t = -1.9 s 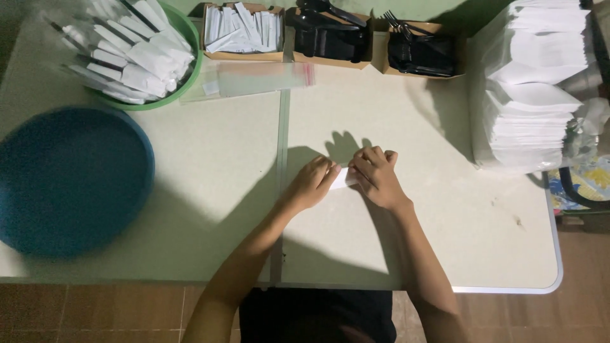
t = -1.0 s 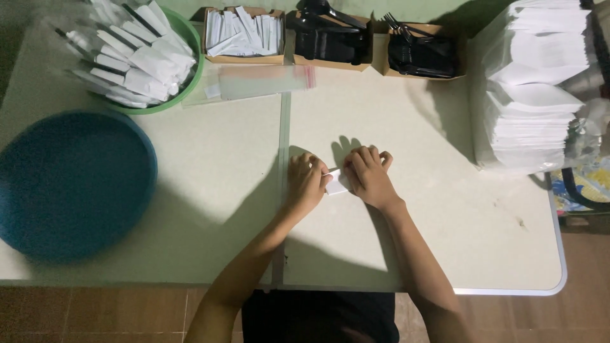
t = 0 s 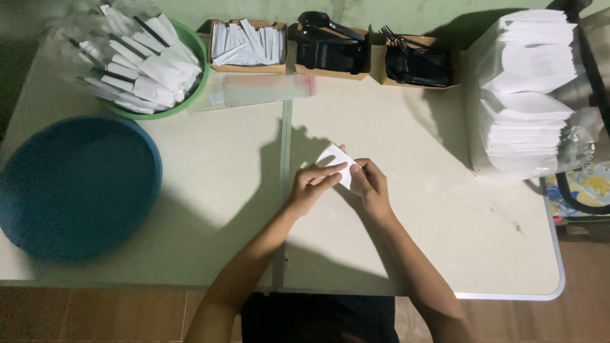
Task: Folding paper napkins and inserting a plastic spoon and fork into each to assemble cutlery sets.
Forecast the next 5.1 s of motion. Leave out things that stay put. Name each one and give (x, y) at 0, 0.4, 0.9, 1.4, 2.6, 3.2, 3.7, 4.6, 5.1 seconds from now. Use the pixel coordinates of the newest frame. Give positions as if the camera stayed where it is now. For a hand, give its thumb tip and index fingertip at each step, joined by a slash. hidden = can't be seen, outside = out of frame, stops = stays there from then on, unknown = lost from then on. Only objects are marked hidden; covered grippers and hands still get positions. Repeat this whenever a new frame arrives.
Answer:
white paper napkin: (338, 164) (320, 154) (329, 170) (322, 167) (315, 157) (320, 157) (324, 158) (325, 166) (326, 173)
black plastic spoon: hidden hidden hidden hidden (337, 130) (337, 169) (333, 165) (327, 175) (327, 182)
left hand: (342, 174)/(346, 161) (311, 153)/(307, 134) (331, 167)/(322, 136) (320, 165)/(293, 132) (301, 144)/(293, 134) (315, 150)/(305, 136) (321, 154)/(307, 138) (320, 159)/(311, 155) (322, 164)/(315, 159)
right hand: (354, 166)/(346, 171) (358, 162)/(352, 169) (342, 168)/(340, 173) (345, 66)/(349, 56) (352, 144)/(348, 139) (343, 176)/(351, 169) (348, 170)/(352, 159) (339, 190)/(337, 191) (316, 213)/(325, 196)

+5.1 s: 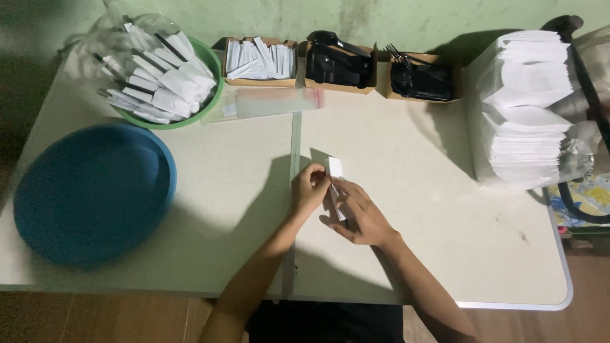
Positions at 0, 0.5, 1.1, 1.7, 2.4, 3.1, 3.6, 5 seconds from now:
white paper napkin: (336, 185) (330, 178) (329, 168) (326, 164) (332, 164) (343, 173) (337, 174) (335, 170)
black plastic spoon: (337, 193) (333, 187) (334, 174) (332, 170) (336, 172) (345, 181) (340, 182) hidden
black plastic fork: hidden hidden hidden (369, 170) (362, 181) (372, 176) (368, 178) (344, 183)
left hand: (331, 177)/(324, 171) (316, 164)/(310, 156) (320, 162)/(304, 155) (315, 161)/(313, 153) (324, 166)/(324, 158) (327, 170)/(326, 151) (334, 178)/(334, 169) (337, 176)/(331, 167)
right hand: (327, 224)/(337, 207) (365, 170)/(367, 154) (422, 79)/(426, 76) (376, 174)/(371, 174) (369, 186)/(365, 183) (383, 178)/(378, 175) (380, 182)/(375, 179) (349, 191)/(348, 182)

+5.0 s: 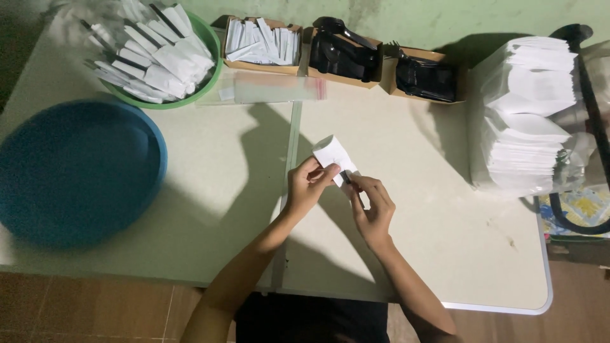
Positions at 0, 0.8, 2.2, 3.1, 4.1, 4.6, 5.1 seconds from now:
white paper napkin: (337, 163) (334, 161) (336, 161) (350, 197) (341, 171) (354, 185) (343, 187)
black plastic spoon: hidden (338, 171) (338, 172) (351, 211) (343, 192) (355, 199) (345, 201)
black plastic fork: (346, 177) (346, 171) (345, 173) (352, 213) (346, 191) (361, 202) (352, 205)
clear plastic sleeve: hidden hidden hidden (361, 145) (333, 189) (327, 179) (318, 165)
left hand: (339, 169)/(333, 160) (334, 159)/(331, 157) (321, 151)/(319, 147) (346, 175)/(339, 170) (331, 164)/(330, 156) (325, 170)/(322, 155) (326, 174)/(326, 153)
right hand: (350, 185)/(350, 176) (350, 181)/(350, 178) (337, 163)/(332, 166) (374, 147)/(399, 130) (334, 183)/(338, 172) (350, 187)/(345, 185) (338, 192)/(336, 186)

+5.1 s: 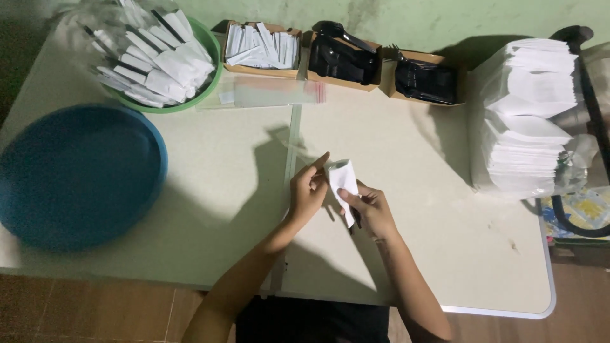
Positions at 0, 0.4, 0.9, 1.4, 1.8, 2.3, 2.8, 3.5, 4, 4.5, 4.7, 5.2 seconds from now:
white paper napkin: (344, 189) (368, 178) (342, 185) (353, 184) (348, 176) (345, 179) (351, 173) (357, 173) (355, 178) (354, 181) (357, 175) (356, 173)
black plastic spoon: (346, 203) (367, 193) (360, 195) (354, 198) (359, 194) (366, 188) (373, 182) (379, 181) stops
black plastic fork: (353, 207) (368, 196) (351, 203) (361, 203) (362, 193) (367, 183) (376, 182) stops
clear plastic sleeve: (319, 167) (327, 169) (321, 168) (326, 156) (319, 149) (321, 147) (328, 156) (336, 163) (339, 164) (339, 165) (344, 166) (345, 164)
left hand: (327, 176)/(327, 155) (333, 172)/(334, 153) (328, 176)/(326, 159) (328, 170)/(328, 170) (324, 169)/(321, 169) (324, 161)/(322, 161) (333, 170)/(335, 167) (346, 179)/(342, 167) (341, 180)/(337, 167) (337, 173)/(339, 171) (341, 175)/(344, 173) (343, 178)/(342, 174)
right hand: (339, 194)/(337, 188) (365, 176)/(355, 174) (337, 195)/(336, 188) (347, 188)/(345, 187) (347, 185)/(350, 172) (360, 182)/(348, 170) (367, 179)/(355, 166) (372, 178)/(362, 166) (370, 179)/(358, 171) (366, 181)/(354, 173) (370, 178)/(362, 168) (371, 179)/(363, 165)

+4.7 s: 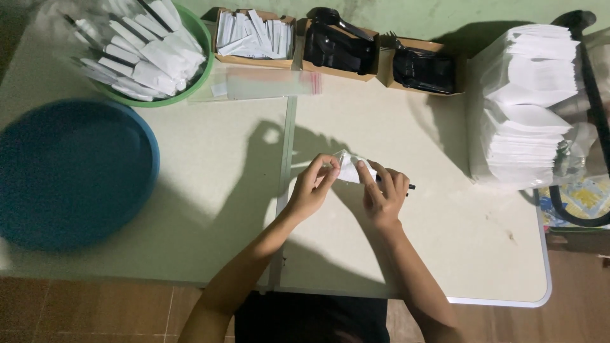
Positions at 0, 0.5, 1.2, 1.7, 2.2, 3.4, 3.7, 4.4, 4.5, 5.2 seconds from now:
white paper napkin: (353, 170) (352, 167) (342, 172) (361, 161) (361, 164) (358, 181) (362, 180) (362, 177) (358, 181) (345, 170)
black plastic fork: (378, 178) (375, 178) (357, 193) hidden hidden (370, 198) (371, 198) (369, 197) (369, 196) (370, 190)
clear plastic sleeve: (339, 160) (340, 158) (331, 165) (346, 139) (364, 157) (328, 142) (333, 142) (335, 143) (337, 148) (330, 146)
left hand: (337, 170)/(339, 167) (338, 173)/(338, 168) (337, 173)/(339, 168) (328, 169)/(326, 157) (322, 159)/(323, 149) (334, 162)/(328, 135) (339, 173)/(339, 159) (334, 168)/(335, 166) (333, 167)/(332, 168) (336, 168)/(337, 164)
right hand: (366, 172)/(357, 162) (367, 174)/(359, 159) (348, 187)/(344, 163) (367, 176)/(367, 154) (368, 179)/(367, 156) (357, 179)/(345, 162) (363, 179)/(354, 159) (362, 175)/(357, 154) (358, 185)/(349, 166) (362, 183)/(348, 166)

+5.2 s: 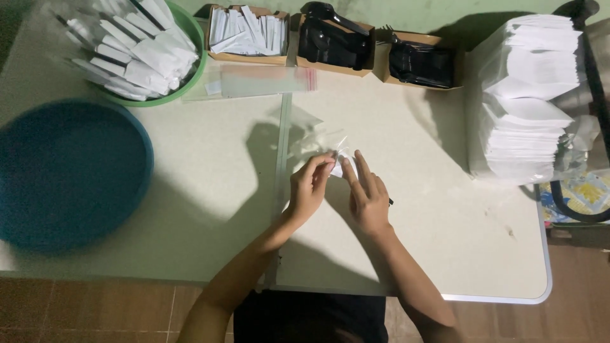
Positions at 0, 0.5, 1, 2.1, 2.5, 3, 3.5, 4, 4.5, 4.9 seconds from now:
white paper napkin: (340, 167) (340, 162) (342, 160) (339, 163) (324, 164) (327, 166) (327, 165) (321, 162) (315, 159) (321, 158)
black plastic fork: (366, 186) (363, 184) hidden hidden (337, 185) (337, 186) (336, 182) (327, 174) (323, 169) (332, 176)
clear plastic sleeve: (325, 142) (329, 140) (333, 138) (328, 138) (311, 135) (312, 145) (316, 149) (310, 150) (309, 153) (318, 156)
left hand: (331, 164)/(333, 160) (329, 163)/(332, 159) (331, 163)/(336, 157) (335, 163)/(333, 156) (308, 147)/(310, 141) (322, 153)/(314, 144) (332, 161)/(326, 152) (321, 151)/(312, 145) (319, 145)/(311, 138) (336, 159)/(332, 157)
right hand: (358, 180)/(343, 163) (353, 178)/(344, 159) (349, 178)/(337, 156) (342, 187)/(338, 172) (335, 179)/(330, 185) (339, 177)/(341, 176) (339, 180)/(347, 174) (337, 182)/(342, 173) (348, 178)/(348, 172) (348, 179)/(346, 177)

